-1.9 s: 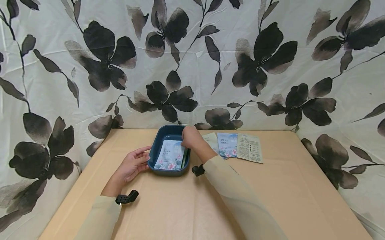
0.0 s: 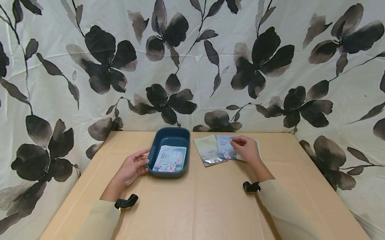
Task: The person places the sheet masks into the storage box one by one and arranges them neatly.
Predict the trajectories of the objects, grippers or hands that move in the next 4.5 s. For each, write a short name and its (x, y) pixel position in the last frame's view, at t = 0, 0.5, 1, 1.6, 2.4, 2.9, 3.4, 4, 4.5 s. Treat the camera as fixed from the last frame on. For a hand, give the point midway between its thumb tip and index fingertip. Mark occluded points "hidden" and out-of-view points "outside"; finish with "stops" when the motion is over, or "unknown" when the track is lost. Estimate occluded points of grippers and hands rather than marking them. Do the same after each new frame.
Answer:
pale green sheet mask packet with printed text: (242, 154) (242, 154) (242, 154) (242, 154) (248, 148) stops
right hand: (231, 141) (244, 140) (250, 139) (254, 139) (255, 141) stops

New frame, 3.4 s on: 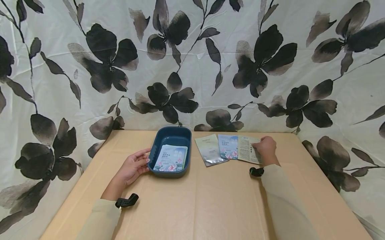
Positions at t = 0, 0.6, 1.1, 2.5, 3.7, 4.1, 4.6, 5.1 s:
pale green sheet mask packet with printed text: (250, 150) (250, 149) (249, 149) (250, 153) (247, 155) (243, 154) (237, 158) (231, 160)
right hand: (258, 143) (258, 143) (259, 143) (262, 143) (260, 143) (256, 144) (248, 146) (241, 147)

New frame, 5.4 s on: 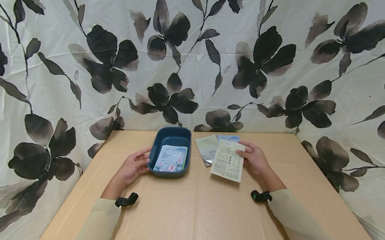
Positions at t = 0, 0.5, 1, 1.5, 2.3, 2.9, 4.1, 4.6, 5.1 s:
pale green sheet mask packet with printed text: (228, 160) (223, 161) (216, 160) (209, 158) (201, 154) (190, 150) (177, 146) (173, 151) (172, 153)
right hand: (237, 147) (231, 147) (224, 145) (217, 143) (209, 139) (198, 135) (184, 130) (177, 135) (176, 139)

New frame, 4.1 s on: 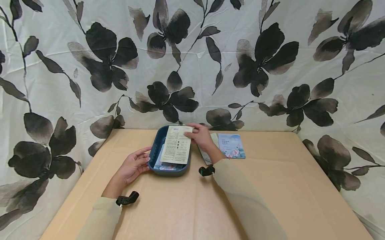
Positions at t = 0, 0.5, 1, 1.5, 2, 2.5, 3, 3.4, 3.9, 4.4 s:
pale green sheet mask packet with printed text: (177, 145) (172, 149) (172, 152) (171, 152) stops
right hand: (184, 129) (177, 134) (176, 138) (177, 138) (179, 139) (184, 138) (198, 135) (214, 134) (228, 135) (234, 136)

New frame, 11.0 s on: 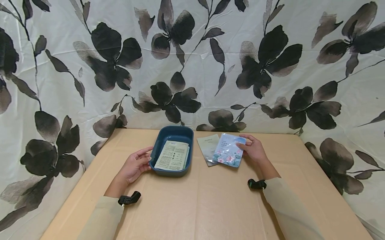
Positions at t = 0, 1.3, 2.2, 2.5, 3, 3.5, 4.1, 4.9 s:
blue floral sheet mask packet: (229, 150) (216, 153) (201, 153) (197, 151) (188, 148) (182, 149) (176, 146) (172, 153)
right hand: (238, 140) (224, 141) (210, 140) (205, 139) (196, 136) (191, 136) (184, 133) (178, 140)

